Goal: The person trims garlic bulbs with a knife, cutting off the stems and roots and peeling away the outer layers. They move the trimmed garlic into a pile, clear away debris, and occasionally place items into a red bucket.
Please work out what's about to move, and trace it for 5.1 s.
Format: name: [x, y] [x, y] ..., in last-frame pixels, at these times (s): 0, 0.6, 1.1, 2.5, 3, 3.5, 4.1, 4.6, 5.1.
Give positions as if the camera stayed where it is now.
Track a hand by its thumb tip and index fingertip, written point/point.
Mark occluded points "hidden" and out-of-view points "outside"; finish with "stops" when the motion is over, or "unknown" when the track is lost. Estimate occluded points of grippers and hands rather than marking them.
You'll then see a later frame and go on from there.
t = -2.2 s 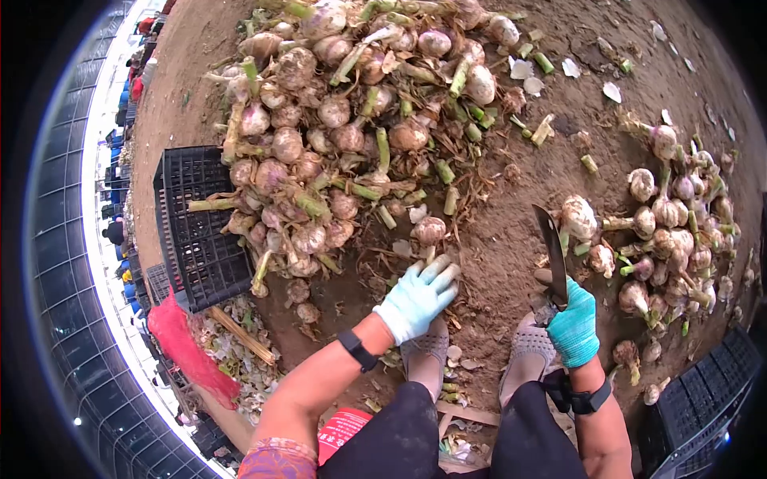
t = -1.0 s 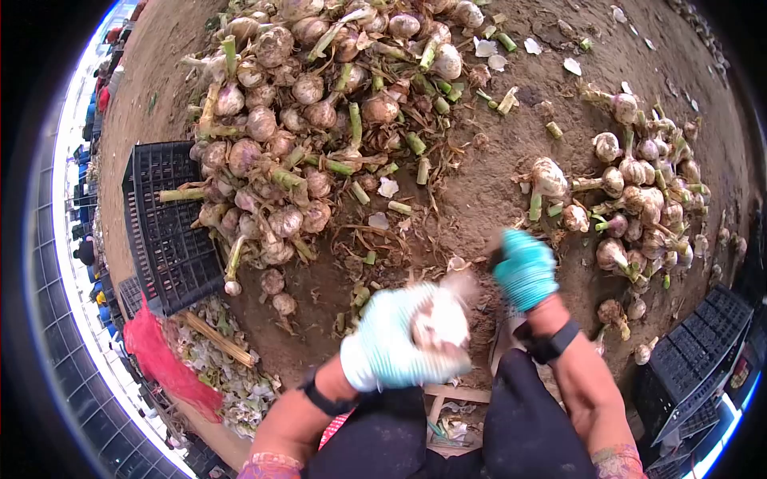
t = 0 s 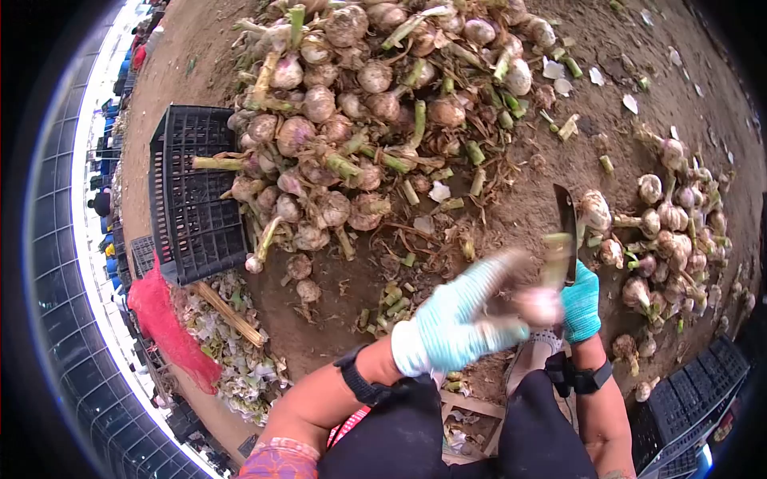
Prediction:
dark curved knife: [567, 234] [527, 239] [442, 308] [570, 230] [518, 246] [455, 304] [508, 264] [567, 230] [554, 216]
pinkish garlic bulb: [539, 305] [630, 237] stops
brownish garlic bulb: [366, 213] [381, 219] [465, 279] [516, 306] hidden hidden hidden hidden hidden
dirty white garlic bulb: [332, 208] [332, 208] [332, 208] [332, 208] [377, 214] [471, 287] [474, 308] [429, 265] hidden
left hand: [515, 325]/[521, 259] [397, 233]/[392, 216] [478, 341]/[469, 260] [494, 299]/[484, 237] [390, 230]/[358, 199] [487, 332]/[468, 268] [472, 281]/[472, 260] [448, 270]/[422, 222] [323, 137]/[332, 150]
right hand: [547, 278]/[549, 259] [518, 279]/[518, 257] [500, 325]/[496, 291] [554, 271]/[554, 257] [509, 288]/[511, 260] [497, 299]/[500, 284] [498, 328]/[494, 285] [553, 277]/[553, 254] [533, 263]/[536, 243]

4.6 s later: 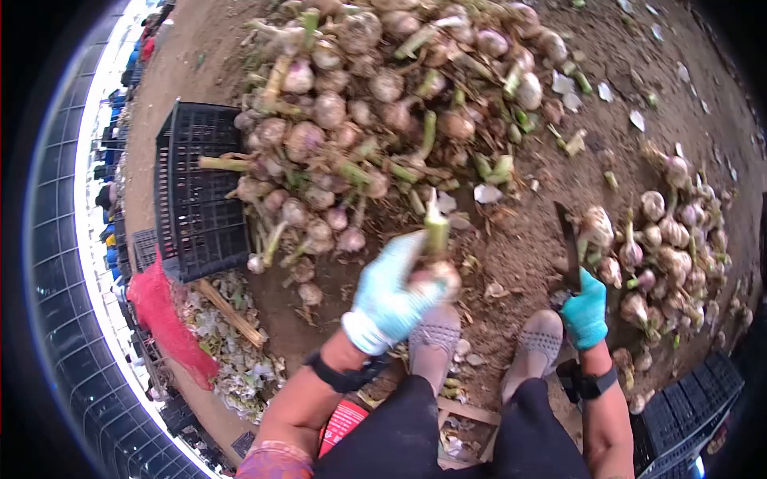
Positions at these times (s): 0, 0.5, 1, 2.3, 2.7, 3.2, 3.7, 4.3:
dark curved knife: [569, 245] [557, 232] [543, 257] [566, 282] [559, 275] [632, 261] [592, 259] [494, 334]
large brownish garlic bulb: hidden hidden [399, 256] [484, 393] [514, 324] [535, 296] hidden hidden
purple garlic bulb with thick stem: [304, 140] [304, 140] [427, 220] [518, 250] [518, 250] [518, 250] [544, 280] [506, 308]
left hand: [452, 284]/[428, 235] [332, 145]/[341, 157] [395, 278]/[380, 237] [488, 418]/[514, 374] [498, 303]/[515, 265] [524, 278]/[514, 236] [527, 301]/[546, 255] [509, 371]/[509, 279]
right hand: [554, 291]/[554, 268] [535, 277]/[539, 257] [523, 320]/[525, 278] [565, 288]/[567, 272] [525, 348]/[528, 298] [603, 291]/[602, 278] [573, 298]/[580, 277] [534, 355]/[541, 315]

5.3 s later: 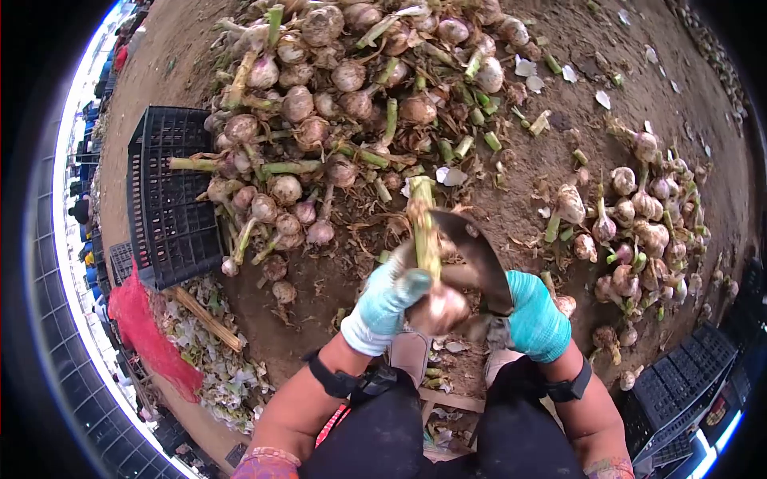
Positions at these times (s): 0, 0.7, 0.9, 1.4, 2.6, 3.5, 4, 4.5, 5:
dark curved knife: [477, 255] [549, 235] [536, 235] [502, 240] [481, 255] [510, 232] [435, 294] [434, 315] [515, 224]
purple garlic bulb with thick stem: [437, 309] [426, 288] [609, 295] hidden [602, 146] stops
small garlic bulb: [284, 292] [284, 292] [284, 292] [292, 286] [442, 300] hidden hidden hidden hidden
large garlic bulb with green stem: hidden hidden hidden hidden hidden hidden [449, 266] [436, 290] [455, 282]
left hand: [425, 273]/[439, 243] [434, 300]/[431, 268] [454, 327]/[456, 261] [308, 293]/[287, 278] [433, 285]/[443, 259] [350, 186]/[328, 158] [460, 320]/[451, 237] [459, 338]/[444, 284] [427, 276]/[415, 233]
right hand: [463, 330]/[454, 274] [538, 274]/[530, 253] [534, 272]/[522, 253] [494, 281]/[480, 258] [467, 317]/[464, 272] [501, 273]/[497, 253] [490, 310]/[485, 276] [474, 304]/[468, 279] [480, 290]/[475, 255]

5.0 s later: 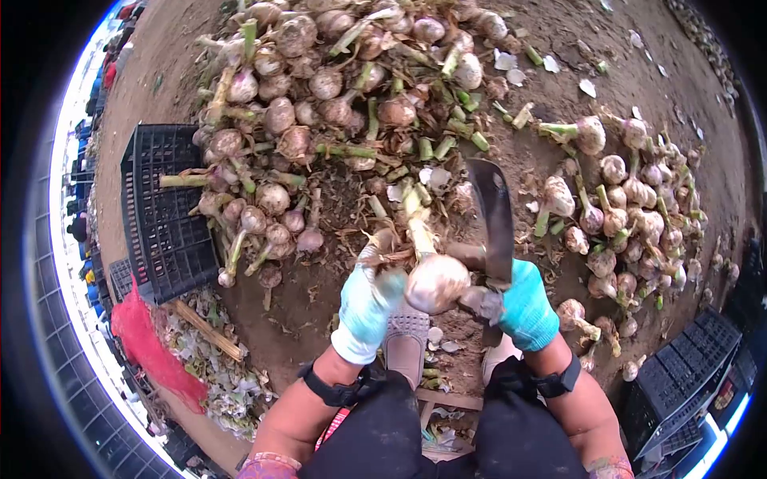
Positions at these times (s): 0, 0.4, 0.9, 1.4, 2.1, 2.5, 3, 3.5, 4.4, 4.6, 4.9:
dark curved knife: [495, 222] [445, 268] [530, 207] [507, 213] [519, 238] [444, 282] [427, 306] [496, 218] [522, 240] [526, 244] [485, 295]
large garlic bulb with green stem: [437, 284] [416, 315] hidden hidden hidden hidden hidden hidden hidden hidden hidden
garlic bulb with loose brown skin: hidden hidden hidden hidden [398, 200] [436, 261] [436, 280] [464, 289] [573, 270] hidden hidden
pale garlic bulb: hidden hidden hidden hidden hidden hidden hidden hidden hidden [434, 279] [449, 285]
left hand: [406, 279]/[397, 236] [428, 308]/[432, 274] [387, 201]/[389, 157] [426, 224]/[446, 202] [419, 206]/[376, 200] [441, 297]/[428, 231] [460, 327]/[442, 262] [475, 329]/[463, 243] [477, 313]/[475, 245] [440, 304]/[417, 264] [449, 311]/[452, 269]
right hand: [460, 291]/[456, 255] [475, 288]/[473, 256] [520, 253]/[515, 232] [506, 255]/[510, 237] [501, 282]/[508, 259] [487, 307]/[486, 272] [471, 306]/[475, 281] [490, 291]/[484, 271] [523, 281]/[524, 259] [518, 285]/[520, 264] [490, 311]/[492, 279]

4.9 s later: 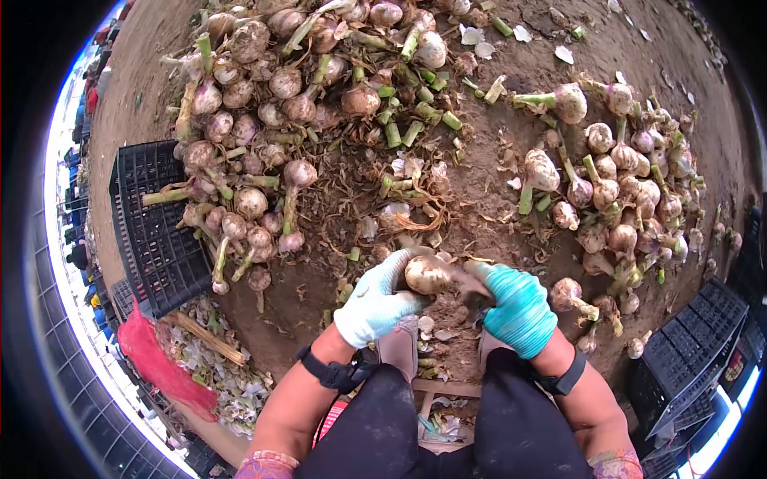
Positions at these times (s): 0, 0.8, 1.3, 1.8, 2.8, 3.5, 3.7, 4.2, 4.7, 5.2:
dark curved knife: [465, 281] [510, 211] [405, 294] [474, 214] [753, 275] hidden outside [220, 435] [241, 422] [259, 407]
red bucket: [331, 422] [331, 422] [331, 422] [331, 422] [331, 422] [330, 444] [290, 422] [253, 381] stops
pale garlic bulb: [427, 274] [414, 301] [416, 277] [432, 275] hidden hidden hidden hidden hidden hidden
left hand: [428, 301]/[429, 257] [444, 337]/[429, 269] [437, 307]/[414, 251] [457, 305]/[410, 229] [247, 399]/[229, 372] [300, 455]/[300, 455] [269, 439]/[271, 438] outside [256, 448]/[252, 437] [268, 388]/[264, 374]
right hand: [472, 298]/[471, 265] [478, 273]/[473, 250] [461, 301]/[447, 266] [447, 286]/[443, 266] [714, 322]/[720, 291] unknown

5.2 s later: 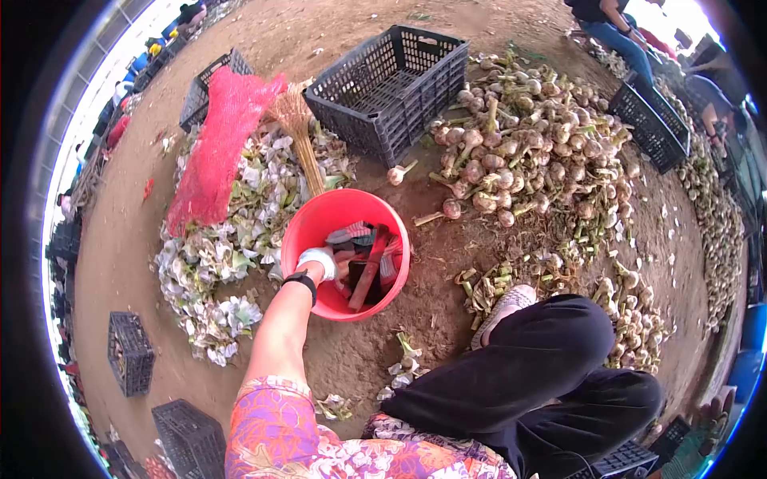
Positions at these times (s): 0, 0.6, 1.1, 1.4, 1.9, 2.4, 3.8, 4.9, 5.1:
shiny steel knife: hidden [318, 259] [704, 327] [715, 418] [686, 435] hidden [568, 254] [561, 259] [562, 251]
left hand: [346, 272]/[344, 260] [288, 290]/[291, 283] [603, 426]/[634, 407] [514, 406]/[516, 376] [468, 409]/[469, 396] [438, 309]/[433, 277] [585, 266]/[583, 239] [584, 265]/[575, 248] [583, 267]/[581, 260]

